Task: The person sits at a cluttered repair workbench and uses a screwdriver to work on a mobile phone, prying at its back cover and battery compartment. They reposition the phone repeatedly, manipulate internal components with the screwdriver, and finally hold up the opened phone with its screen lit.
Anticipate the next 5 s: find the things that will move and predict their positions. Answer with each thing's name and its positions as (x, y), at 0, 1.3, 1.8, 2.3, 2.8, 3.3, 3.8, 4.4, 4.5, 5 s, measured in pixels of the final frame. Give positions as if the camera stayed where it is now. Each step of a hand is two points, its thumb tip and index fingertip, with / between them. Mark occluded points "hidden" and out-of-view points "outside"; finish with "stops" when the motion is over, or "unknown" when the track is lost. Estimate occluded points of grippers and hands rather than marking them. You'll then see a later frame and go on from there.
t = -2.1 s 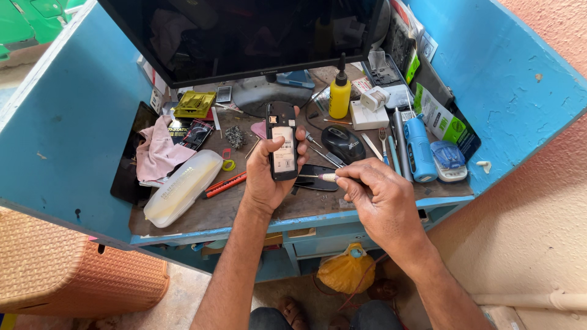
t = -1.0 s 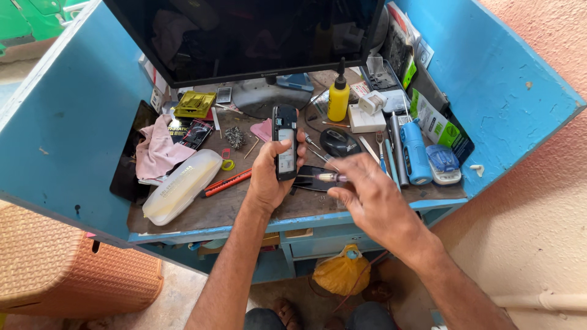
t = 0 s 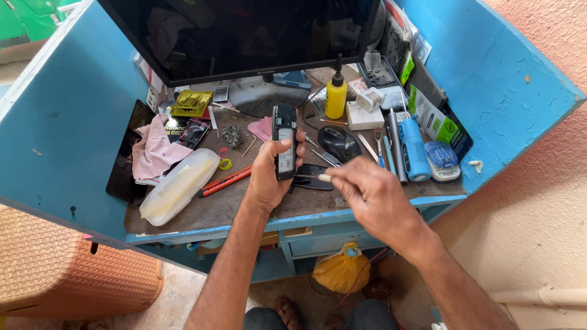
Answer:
small screwdriver with cream-tipped handle: (331, 179) (332, 176) (332, 176) (331, 176) (331, 177) (333, 177) (332, 178) (332, 177) (334, 176) (376, 154)
left hand: (285, 144)/(296, 116) (285, 144)/(296, 116) (285, 144)/(295, 116) (285, 144)/(295, 116) (285, 144)/(295, 116) (286, 144)/(296, 117) (285, 145)/(295, 117) (285, 144)/(295, 120) (285, 145)/(295, 118) (284, 141)/(303, 130)
right hand: (336, 184)/(326, 167) (343, 185)/(337, 173) (341, 186)/(335, 174) (338, 184)/(333, 173) (339, 184)/(334, 173) (336, 181)/(336, 170) (335, 182)/(334, 171) (338, 182)/(334, 167) (338, 182)/(335, 165) (379, 159)/(386, 155)

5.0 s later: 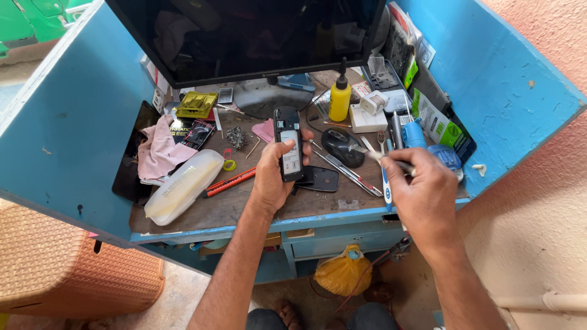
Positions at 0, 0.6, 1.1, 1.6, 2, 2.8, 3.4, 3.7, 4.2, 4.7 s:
black mobile phone with open back: (289, 145) (288, 147) (290, 148) (287, 147) (289, 148) (290, 148) (292, 149) (295, 150) (302, 146) (303, 147)
long metal pry tool with flat ends: (347, 172) (347, 172) (347, 172) (346, 168) (360, 148) (342, 150) (342, 151) (342, 150) (361, 141) (378, 148)
left hand: (288, 143)/(306, 133) (271, 130)/(300, 128) (270, 131)/(303, 133) (265, 131)/(297, 132) (266, 130)/(300, 133) (269, 133)/(304, 137) (271, 134)/(303, 136) (276, 136)/(302, 139) (285, 127)/(313, 134) (312, 145)/(317, 142)
right hand: (382, 162)/(390, 159) (368, 181)/(370, 178) (360, 190)/(365, 188) (363, 188)/(370, 184) (375, 161)/(372, 149) (301, 157)/(301, 153) (299, 159)/(298, 154) (299, 162)/(297, 157) (313, 152)/(311, 147) (338, 167)/(336, 166)

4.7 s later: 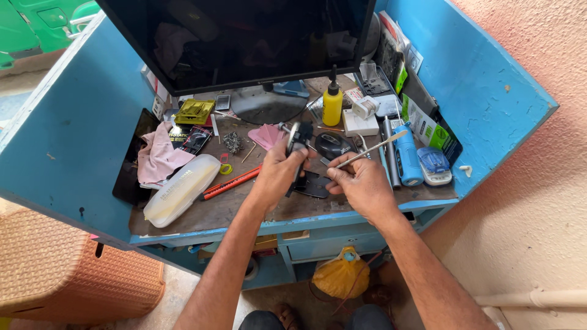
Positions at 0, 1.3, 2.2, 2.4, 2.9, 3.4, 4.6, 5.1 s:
black mobile phone with open back: (297, 151) (281, 149) (280, 148) (277, 148) (269, 146) (268, 145) (277, 147) (286, 152)
long metal pry tool with flat ends: (367, 151) (341, 188) (334, 193) (332, 187) (326, 189) (329, 195) (350, 187) (364, 137)
left hand: (306, 149)/(311, 146) (255, 134)/(290, 132) (258, 134)/(290, 136) (252, 132)/(286, 135) (246, 135)/(277, 130) (243, 134)/(277, 128) (251, 132)/(292, 134) (267, 132)/(301, 138)
right hand: (331, 171)/(330, 170) (304, 188)/(300, 183) (296, 187)/(291, 181) (297, 185)/(292, 180) (294, 185)/(290, 181) (290, 187)/(286, 181) (309, 177)/(304, 171) (318, 136)/(318, 130)

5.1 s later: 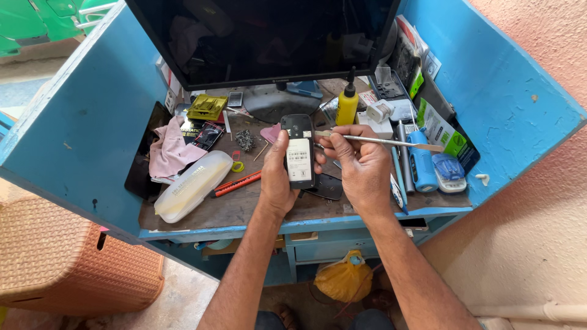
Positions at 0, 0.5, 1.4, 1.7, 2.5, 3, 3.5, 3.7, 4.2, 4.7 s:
black mobile phone with open back: (299, 152) (303, 153) (304, 153) (304, 153) (305, 154) (304, 154) (308, 154) (309, 157) (311, 158) (312, 160)
long metal pry tool with flat ends: (380, 141) (381, 146) (381, 146) (374, 147) (361, 152) (363, 153) (355, 159) (363, 154) stops
left hand: (281, 132)/(315, 139) (288, 134)/(314, 139) (286, 134)/(315, 140) (287, 134)/(316, 138) (290, 135)/(314, 139) (288, 135)/(313, 137) (293, 134)/(319, 140) (296, 136)/(321, 142) (300, 138)/(321, 138) (301, 139)/(322, 140)
right hand: (333, 138)/(333, 132) (334, 137)/(335, 134) (335, 139)/(335, 135) (330, 142)/(331, 137) (320, 145)/(320, 139) (324, 145)/(323, 139) (322, 141)/(322, 134) (324, 142)/(324, 137) (329, 141)/(327, 141) (329, 143)/(328, 144)

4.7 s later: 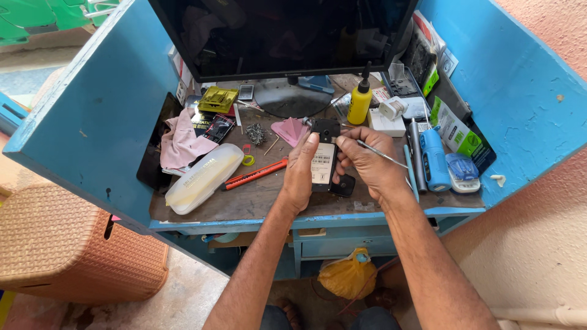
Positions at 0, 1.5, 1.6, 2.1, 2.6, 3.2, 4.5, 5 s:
black mobile phone with open back: (323, 156) (320, 154) (320, 154) (320, 154) (321, 155) (323, 155) (327, 168) (325, 171)
long metal pry tool with flat ends: (376, 151) (391, 146) (391, 148) (391, 152) (396, 149) stops
left hand: (312, 134)/(333, 135) (309, 132)/(332, 140) (309, 133)/(332, 140) (307, 132)/(331, 140) (308, 131)/(330, 139) (317, 133)/(329, 134) (346, 147)/(332, 115) (338, 152)/(331, 127)
right hand: (340, 139)/(339, 140) (350, 141)/(349, 137) (350, 142)/(349, 138) (351, 141)/(351, 138) (365, 142)/(363, 137) (362, 143)/(358, 137) (369, 148)/(362, 145) (364, 149)/(358, 147)

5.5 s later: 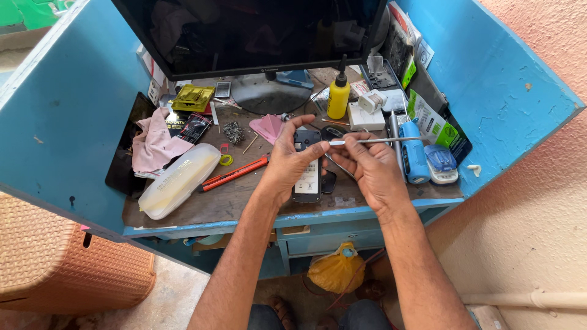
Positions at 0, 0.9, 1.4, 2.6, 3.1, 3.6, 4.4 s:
black mobile phone with open back: (307, 167) (277, 160) (281, 158) (286, 161) (287, 162) (285, 164) (284, 167)
long metal pry tool with flat ends: (382, 140) (332, 135) (335, 130) (351, 139) (353, 140) (332, 163) (355, 133)
tiny white SIM card: hidden (319, 161) (319, 176) stops
left hand: (324, 143)/(313, 119) (272, 127)/(271, 125) (257, 130)/(276, 129) (260, 126)/(296, 127) (260, 126)/(296, 128) (261, 129)/(293, 131) (255, 128)/(296, 130)
right hand: (354, 140)/(346, 140) (321, 157)/(324, 163) (328, 150)/(334, 164) (314, 139)/(314, 134) (314, 139)/(316, 134) (298, 145)/(303, 142) (318, 137)/(323, 132)

